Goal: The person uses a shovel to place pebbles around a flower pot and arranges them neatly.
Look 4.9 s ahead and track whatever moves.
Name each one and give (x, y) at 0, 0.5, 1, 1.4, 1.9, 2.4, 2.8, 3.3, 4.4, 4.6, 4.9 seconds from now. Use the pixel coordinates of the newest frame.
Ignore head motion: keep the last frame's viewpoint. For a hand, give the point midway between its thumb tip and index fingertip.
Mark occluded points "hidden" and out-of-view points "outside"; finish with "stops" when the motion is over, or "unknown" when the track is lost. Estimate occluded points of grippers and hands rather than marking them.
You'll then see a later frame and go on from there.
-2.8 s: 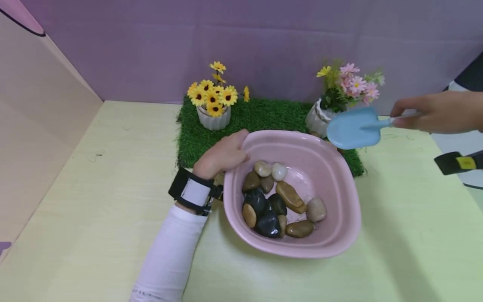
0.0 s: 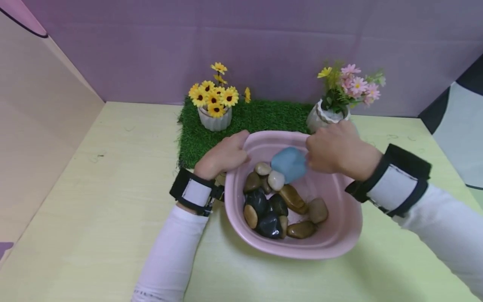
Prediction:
light blue toy shovel: (291, 164) (292, 166) (287, 163) (289, 165) (288, 175) (285, 172) (284, 170) (284, 174) (289, 181) stops
round white pebble: (276, 180) (274, 179) (274, 180) (273, 178) (273, 177) (271, 174) (271, 174) (273, 191) stops
right hand: (315, 155) (313, 162) (309, 152) (310, 161) (311, 168) (304, 163) (298, 158) (297, 166) (306, 171) stops

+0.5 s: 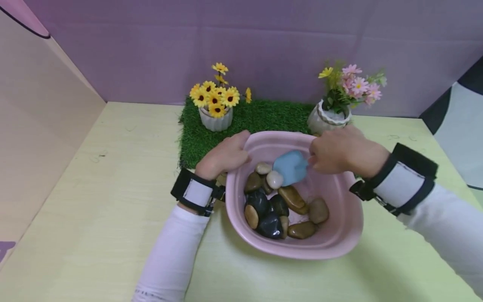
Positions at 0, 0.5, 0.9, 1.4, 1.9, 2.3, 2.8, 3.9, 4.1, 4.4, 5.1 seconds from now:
light blue toy shovel: (293, 166) (288, 163) (290, 165) (289, 175) (286, 172) (285, 170) (285, 174) (290, 181) (291, 182) (292, 181) (282, 177)
round white pebble: (275, 179) (275, 180) (274, 178) (274, 177) (272, 174) (272, 174) (274, 191) (273, 191) (274, 190) (273, 188) (264, 180)
right hand: (314, 162) (310, 153) (311, 161) (312, 169) (305, 164) (299, 158) (298, 166) (307, 171) (309, 171) (309, 168) (303, 168)

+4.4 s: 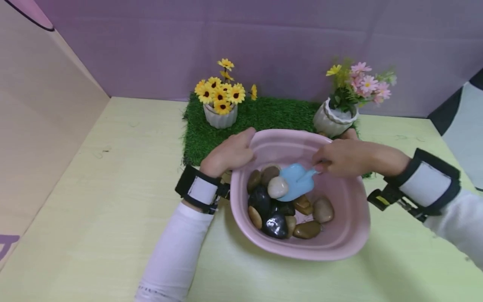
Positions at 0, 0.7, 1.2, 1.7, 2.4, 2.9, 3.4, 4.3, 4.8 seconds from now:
light blue toy shovel: (297, 180) (287, 176) (285, 185) (284, 185) (278, 194) (280, 195) (284, 199) (292, 183) (297, 172)
round white pebble: (278, 187) (269, 178) (276, 188) (275, 190) (270, 201) (273, 203) (278, 207) (293, 192) (298, 181)
large black pebble: (260, 200) (260, 200) (259, 203) (259, 203) (254, 205) (258, 208) (261, 214) (270, 195) (274, 182)
right hand: (315, 167) (309, 167) (302, 176) (301, 176) (291, 185) (290, 184) (292, 188) (304, 175) (311, 165)

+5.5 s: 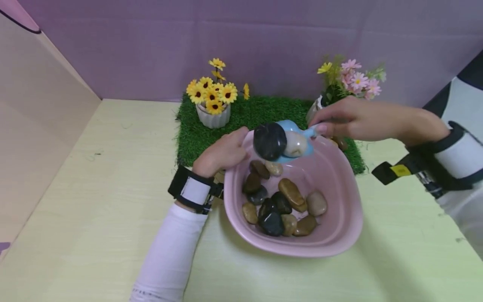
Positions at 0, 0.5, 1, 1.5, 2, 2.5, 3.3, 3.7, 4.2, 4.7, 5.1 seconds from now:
light blue toy shovel: (297, 138) (305, 118) (314, 105) (327, 99) (333, 100) (324, 112) (314, 125) (310, 127) stops
round white pebble: (295, 144) (300, 123) (309, 105) (323, 99) (327, 99) (317, 111) (306, 126) (305, 129) hidden hidden hidden
large black pebble: (269, 141) (278, 117) (289, 97) (304, 90) (313, 90) (303, 103) (293, 119) (292, 123) stops
right hand: (315, 134) (322, 117) (333, 105) (348, 102) (353, 101) (340, 114) (330, 130) (327, 135) (326, 139) (325, 138) (326, 135)

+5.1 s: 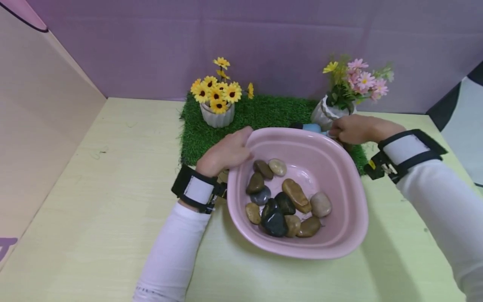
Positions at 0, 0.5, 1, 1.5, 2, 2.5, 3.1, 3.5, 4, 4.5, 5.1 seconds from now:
light blue toy shovel: (312, 128) (311, 127) (309, 126) (308, 124) (314, 118) (314, 109) (307, 95) (305, 116) (310, 144) (309, 161) (309, 174)
right hand: (331, 136) (332, 133) (331, 130) (333, 123) (340, 116) (346, 105) (346, 86) (331, 99) (328, 125) (322, 141) (322, 158)

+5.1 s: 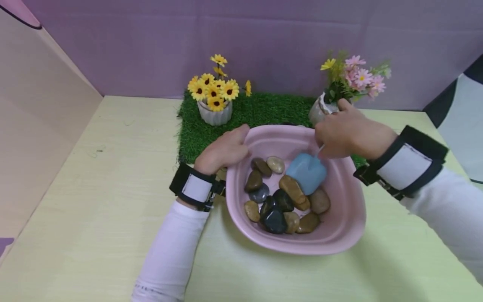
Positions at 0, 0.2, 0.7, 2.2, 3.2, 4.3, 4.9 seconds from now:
light blue toy shovel: (307, 172) (306, 176) (305, 178) (287, 183) (294, 193) (295, 202) (287, 202)
long tan pebble: (292, 190) (294, 193) (295, 195) (284, 196) (293, 209) (296, 219) (288, 219)
dark olive oval pebble: (283, 200) (283, 200) (282, 200) (274, 201) (280, 211) (279, 222) (269, 221)
right hand: (319, 155) (318, 158) (315, 162) (298, 173) (304, 179) (307, 189) (303, 192)

